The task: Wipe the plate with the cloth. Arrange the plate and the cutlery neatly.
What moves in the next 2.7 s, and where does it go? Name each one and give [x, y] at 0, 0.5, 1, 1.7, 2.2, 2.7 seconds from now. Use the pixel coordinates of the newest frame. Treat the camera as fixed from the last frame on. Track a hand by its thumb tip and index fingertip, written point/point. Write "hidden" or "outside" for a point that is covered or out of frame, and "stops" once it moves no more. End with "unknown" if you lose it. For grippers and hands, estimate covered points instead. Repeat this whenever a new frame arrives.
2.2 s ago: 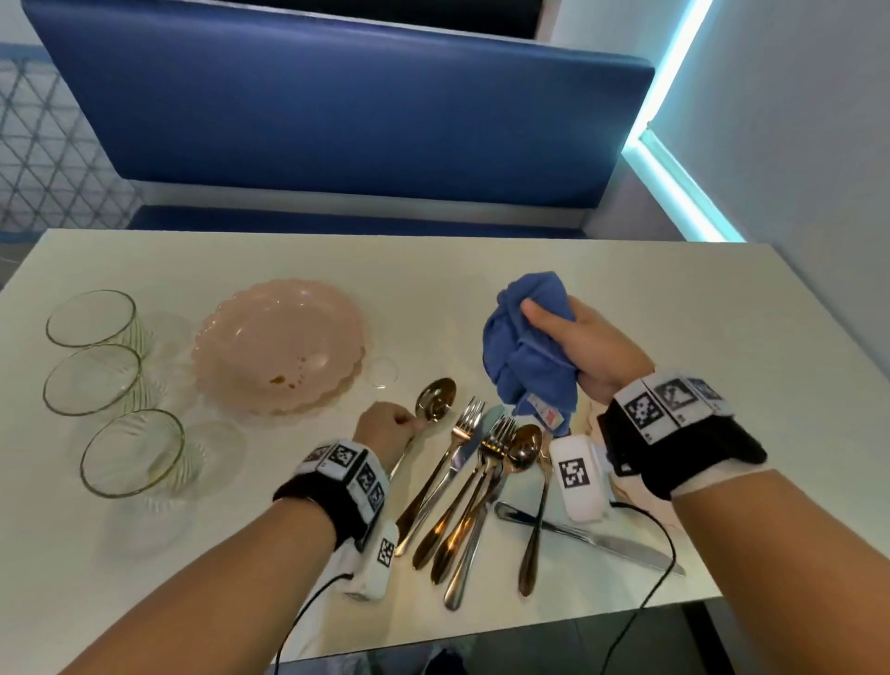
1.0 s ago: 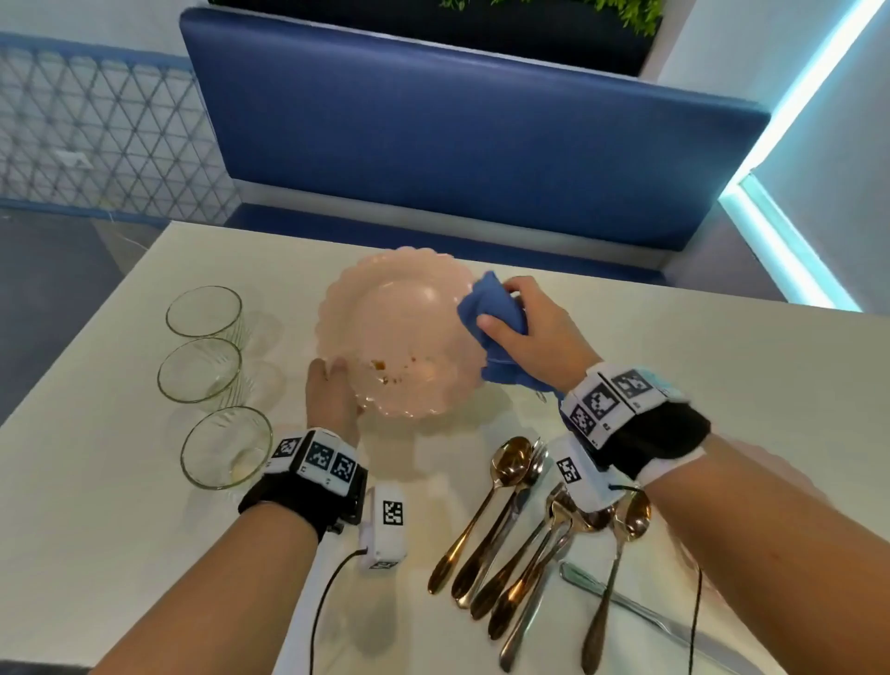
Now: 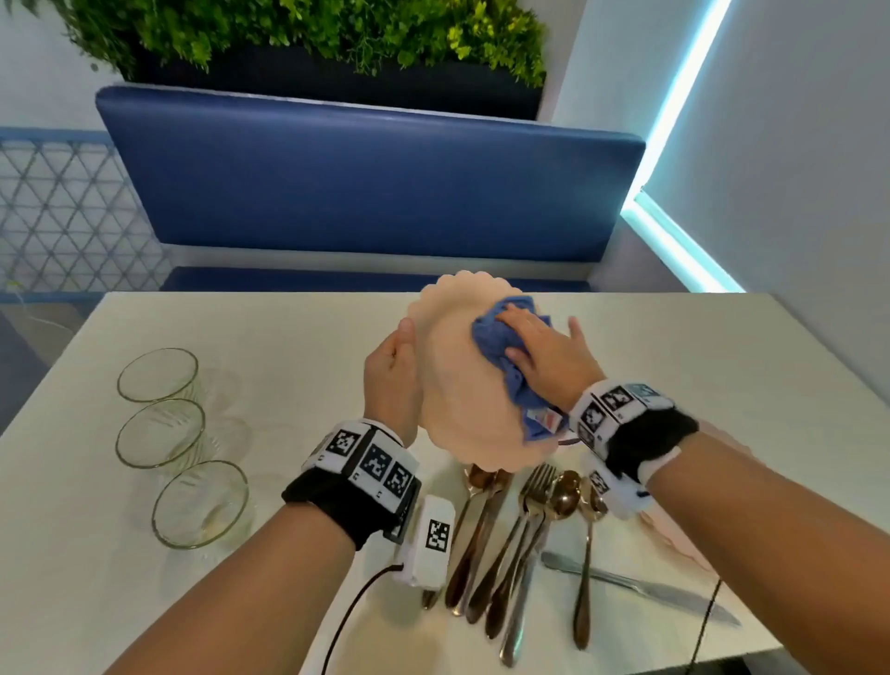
blue cloth: [512, 355] [611, 387] [720, 492] [772, 475] [579, 451] hidden
pink scalloped plate: [481, 369] [584, 382] [598, 393] [594, 476] [645, 457] [645, 457]
left hand: [403, 317]/[434, 341] [571, 336]/[598, 363] [642, 364]/[652, 385] [661, 455]/[614, 446] [605, 406]/[584, 411] unknown
right hand: [511, 346]/[498, 310] [588, 409]/[581, 352] [744, 472]/[715, 434] [786, 433]/[786, 420] [645, 423]/[609, 415] unknown

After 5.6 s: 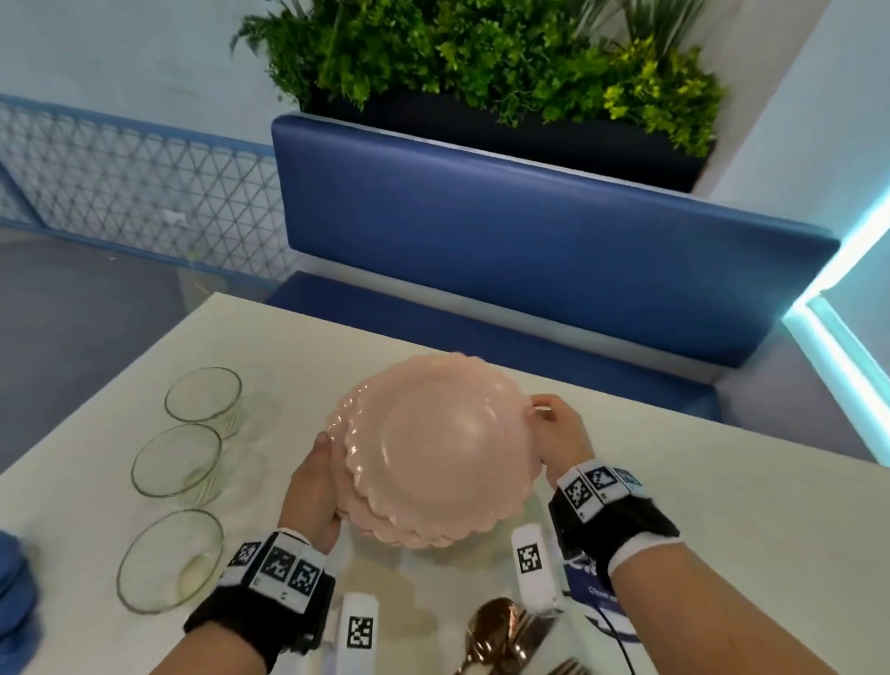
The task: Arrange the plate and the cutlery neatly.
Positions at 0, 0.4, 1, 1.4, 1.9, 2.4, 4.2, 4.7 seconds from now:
pink scalloped plate: [442, 443] [448, 431] [456, 415] [434, 400] stops
pink scalloped plate: hidden [312, 360] [366, 368] [478, 399] [741, 471] [769, 495] stops
pink scalloped plate: hidden hidden hidden hidden [545, 448] [582, 473] outside outside
bunch of cutlery: [508, 640] [508, 640] [508, 640] [508, 640] [508, 640] [508, 640] [508, 640] outside
left hand: [328, 434]/[363, 442] [219, 372]/[233, 388] [283, 377]/[290, 380] [395, 377]/[406, 376] [478, 419]/[475, 425] [526, 447]/[519, 449] unknown

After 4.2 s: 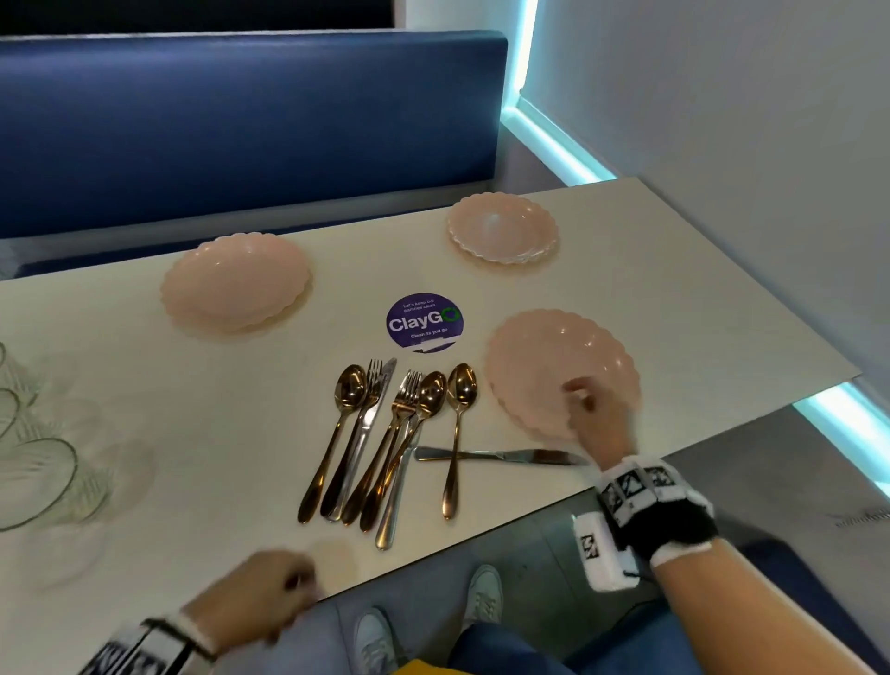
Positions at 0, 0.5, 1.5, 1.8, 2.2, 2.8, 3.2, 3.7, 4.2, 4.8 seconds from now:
bunch of cutlery: [381, 443] [394, 427] [389, 425] [385, 425] [382, 415] [363, 408] [392, 381] [441, 375] [463, 381] [481, 379]
table knife: hidden hidden hidden hidden hidden hidden [385, 319] [620, 272] [660, 328] [663, 337]

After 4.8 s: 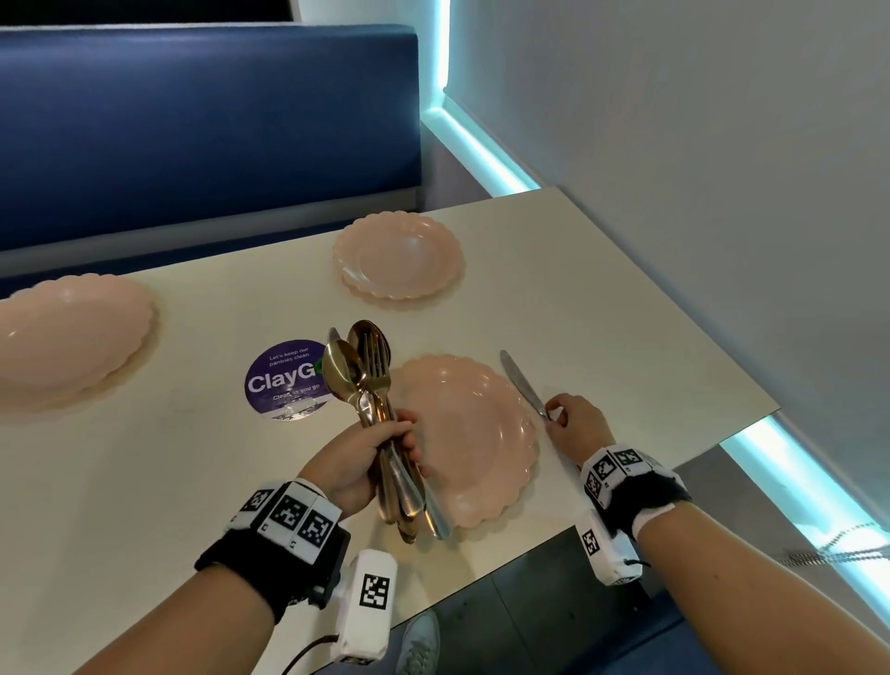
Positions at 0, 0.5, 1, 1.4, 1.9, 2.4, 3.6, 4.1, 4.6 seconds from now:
bunch of cutlery: [381, 429] [412, 419] [430, 428] [436, 426] [447, 421] [452, 422] [410, 419] [359, 410] [204, 445]
gold spoon: hidden hidden [416, 397] [428, 388] [447, 354] [494, 284] [552, 389] [538, 397] [538, 397]
gold fork: hidden hidden hidden hidden hidden hidden [426, 388] [356, 390] [254, 392]
left hand: [411, 420]/[420, 417] [438, 423]/[449, 416] [459, 422]/[464, 434] [470, 430]/[474, 410] [485, 424]/[473, 412] [481, 422]/[472, 412] [426, 402]/[433, 409] [371, 394]/[386, 396] [216, 425]/[236, 437]
right hand: [551, 418]/[548, 411] [446, 390]/[443, 392] [419, 393]/[422, 396] [429, 393]/[430, 381] [431, 352]/[443, 348] [486, 288]/[483, 298] [559, 401]/[566, 405] [374, 382]/[376, 392] [320, 357]/[309, 375]

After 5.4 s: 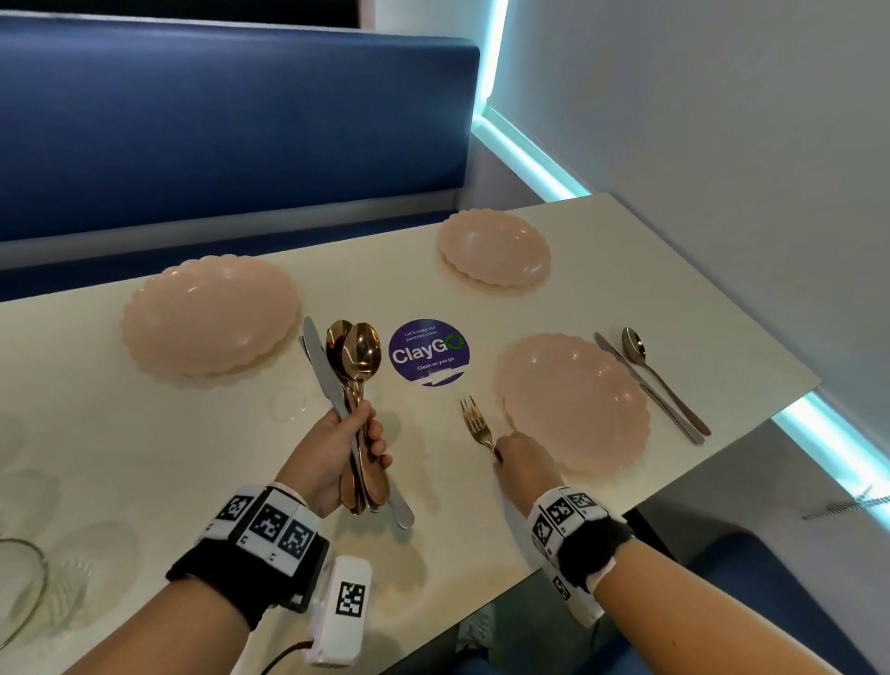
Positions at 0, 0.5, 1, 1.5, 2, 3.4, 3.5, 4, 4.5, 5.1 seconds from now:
bunch of cutlery: [356, 418] [354, 410] [240, 419] [238, 397] outside outside outside outside outside outside
gold fork: [488, 440] [480, 424] [471, 408] stops
table knife: hidden hidden [189, 353] [211, 253] [166, 240] [50, 342] [35, 340] stops
gold spoon: hidden hidden hidden hidden hidden hidden hidden outside [44, 331] [68, 346]
table knife: hidden hidden hidden [236, 386] outside outside outside outside outside outside
left hand: [369, 400]/[375, 414] [368, 396]/[375, 406] [263, 429]/[274, 404] [262, 387]/[279, 368] outside/[3, 304] outside outside outside outside outside
right hand: [500, 451]/[499, 449] [459, 392]/[456, 385] [243, 391]/[243, 392] [239, 313]/[222, 320] [197, 246]/[196, 253] [85, 310]/[99, 311] [49, 272]/[54, 267] outside [58, 335]/[75, 339] [74, 347]/[89, 343]

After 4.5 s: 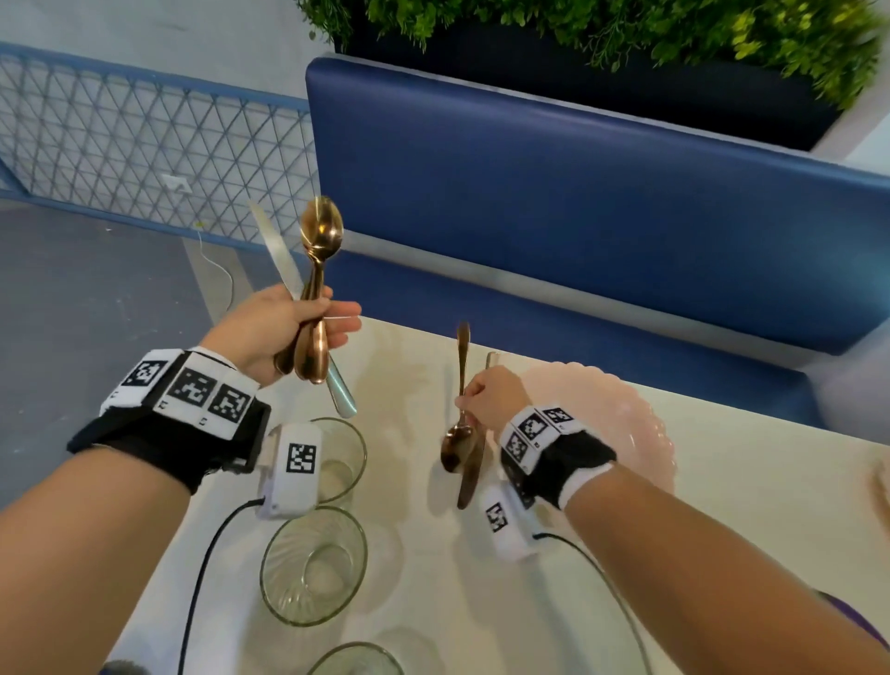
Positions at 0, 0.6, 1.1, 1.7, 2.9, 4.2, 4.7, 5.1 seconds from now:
bunch of cutlery: [311, 295] [365, 323] [480, 373] [712, 501] [630, 428] [800, 520] [853, 525] [783, 458]
gold spoon: [460, 401] [455, 408] [472, 415] stops
gold fork: hidden hidden [497, 355] [757, 517] [693, 471] [840, 508] stops
table knife: [302, 306] [358, 337] [467, 379] [718, 488] [616, 440] [855, 490] outside [879, 482]
left hand: [324, 294]/[336, 295] [381, 316]/[396, 316] [496, 360]/[523, 365] [768, 475]/[779, 501] [644, 417]/[658, 425] [849, 535]/[837, 505] [857, 546]/[846, 510] [775, 473]/[800, 469]
right hand: [456, 398]/[463, 405] [451, 403]/[457, 400] [506, 356]/[492, 346] [759, 454]/[736, 451] [677, 462]/[693, 476] [847, 495]/[814, 486] outside outside/[879, 490]

